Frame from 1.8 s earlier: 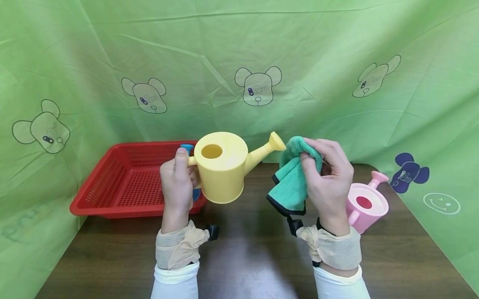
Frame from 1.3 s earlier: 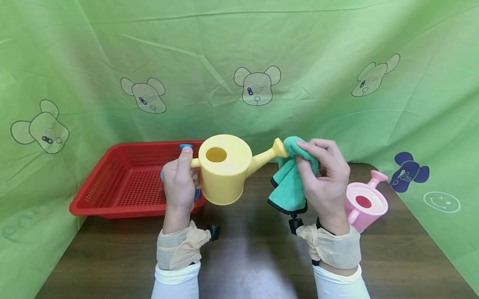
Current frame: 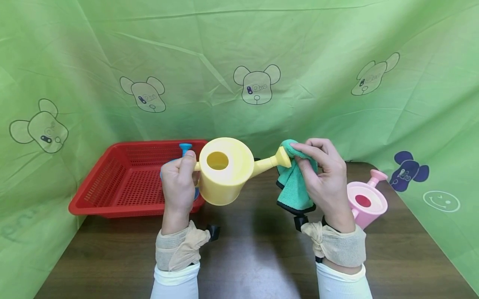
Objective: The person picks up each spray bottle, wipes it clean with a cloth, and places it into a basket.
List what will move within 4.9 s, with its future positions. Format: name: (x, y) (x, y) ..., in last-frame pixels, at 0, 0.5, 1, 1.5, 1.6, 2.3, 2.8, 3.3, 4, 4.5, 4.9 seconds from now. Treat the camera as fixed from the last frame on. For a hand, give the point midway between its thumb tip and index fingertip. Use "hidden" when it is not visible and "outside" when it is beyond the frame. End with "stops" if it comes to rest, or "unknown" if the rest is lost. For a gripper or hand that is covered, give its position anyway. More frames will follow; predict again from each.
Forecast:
yellow watering can: (225, 172) (222, 169) (221, 167) (223, 167) (224, 168) (225, 171) (222, 167) (215, 157) (223, 156) (224, 158) (220, 153)
green cloth with black trim: (295, 179) (295, 179) (294, 179) (292, 181) (292, 181) (292, 181) (287, 180) (275, 185) (259, 189) stops
left hand: (193, 168) (190, 166) (188, 166) (192, 169) (193, 169) (196, 169) (192, 167) (184, 164) (196, 165) (205, 165) (213, 168)
right hand: (300, 151) (300, 151) (299, 153) (296, 153) (296, 153) (296, 154) (292, 153) (280, 158) (264, 163) (264, 164) (260, 170)

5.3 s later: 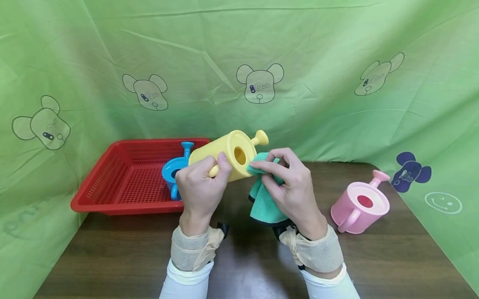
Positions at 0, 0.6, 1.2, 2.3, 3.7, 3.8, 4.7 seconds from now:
yellow watering can: (225, 154) (233, 160) (240, 165) (239, 170) (236, 164) (236, 164) (228, 164)
green cloth with black trim: (264, 190) (272, 190) (278, 191) (270, 193) (261, 203) (261, 203) (269, 203)
left hand: (224, 171) (229, 177) (236, 183) (243, 185) (229, 174) (229, 174) (215, 168)
right hand: (264, 168) (273, 162) (283, 156) (274, 160) (258, 177) (258, 178) (266, 181)

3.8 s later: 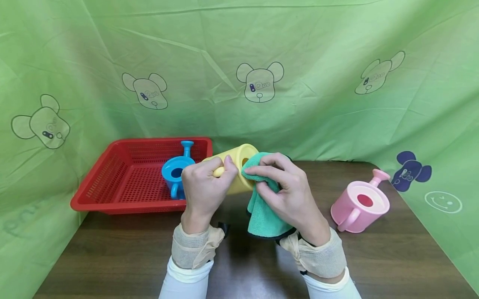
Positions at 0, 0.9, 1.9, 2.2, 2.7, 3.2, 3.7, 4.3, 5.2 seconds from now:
yellow watering can: (236, 163) (228, 163) (224, 158) (220, 156) (217, 155) (217, 152) (214, 148) (213, 147) (221, 153)
green cloth with black trim: (261, 202) (269, 202) (266, 206) (268, 203) (260, 195) (258, 195) (245, 192) (248, 195) (244, 209)
left hand: (229, 173) (214, 167) (198, 164) (191, 164) (188, 163) (183, 162) (179, 165) (177, 168) (184, 168)
right hand: (258, 177) (266, 180) (271, 176) (270, 171) (275, 161) (272, 161) (263, 158) (263, 159) (260, 161)

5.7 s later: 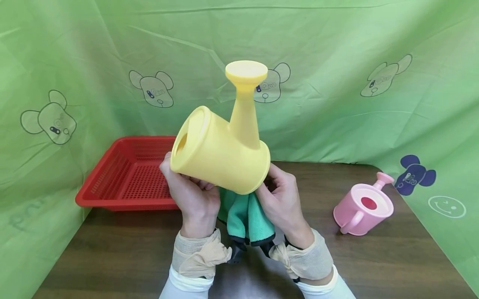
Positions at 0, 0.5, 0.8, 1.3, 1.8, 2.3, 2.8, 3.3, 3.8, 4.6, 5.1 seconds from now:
yellow watering can: (223, 151) (218, 147) (211, 144) (212, 144) (218, 146) (226, 147) (227, 148) (221, 147) (221, 148) (228, 150) (234, 163)
green cloth with black trim: (246, 214) (243, 213) (244, 211) (246, 209) (252, 212) (254, 211) (264, 198) (258, 200) (254, 207) (266, 199) (280, 195)
left hand: (184, 166) (176, 167) (173, 166) (173, 168) (188, 164) (202, 160) (204, 157) stops
right hand: (252, 174) (248, 179) (249, 180) (254, 177) (257, 177) (261, 174) (278, 161) (268, 164) (260, 171) (277, 162) (293, 157)

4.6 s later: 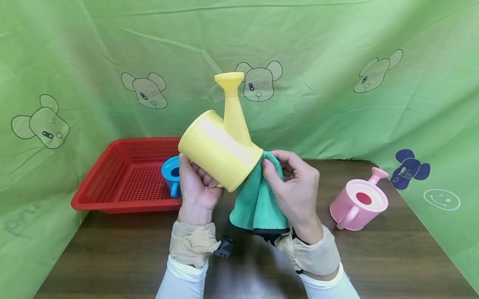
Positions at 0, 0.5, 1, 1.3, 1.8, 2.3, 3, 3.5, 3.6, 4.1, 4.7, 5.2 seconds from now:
yellow watering can: (221, 149) (227, 163) (235, 179) (241, 184) (256, 195) (225, 208) (246, 205) (237, 209) (237, 211) (246, 208) (235, 199) (230, 194)
green cloth with black trim: (259, 197) (273, 193) (302, 184) (334, 173) (310, 200) (309, 199) (295, 204) (292, 206) (292, 207) (297, 194) (301, 183) (299, 178)
right hand: (269, 160) (285, 154) (323, 144) (360, 140) (312, 170) (319, 168) (285, 187) (276, 181) (276, 180) (296, 167) (310, 155) (308, 148)

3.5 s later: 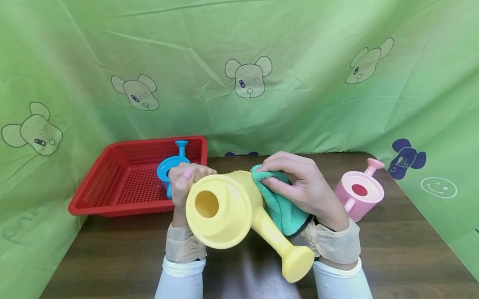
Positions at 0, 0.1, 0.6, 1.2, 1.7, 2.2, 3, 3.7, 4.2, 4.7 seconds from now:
yellow watering can: (227, 208) (226, 209) (235, 206) (225, 197) (220, 192) (217, 190) (215, 189) (219, 194) (222, 200) (231, 208)
green cloth with black trim: (282, 202) (283, 203) (288, 189) (292, 179) (292, 173) (287, 166) (268, 156) (272, 158) (260, 167) (247, 168)
left hand: (196, 182) (196, 184) (200, 188) (187, 185) (182, 184) (178, 183) (176, 182) (182, 185) (187, 186) (203, 189)
right hand: (266, 178) (266, 177) (286, 163) (300, 150) (300, 144) (307, 137) (293, 145) (300, 140) (274, 147) (258, 162)

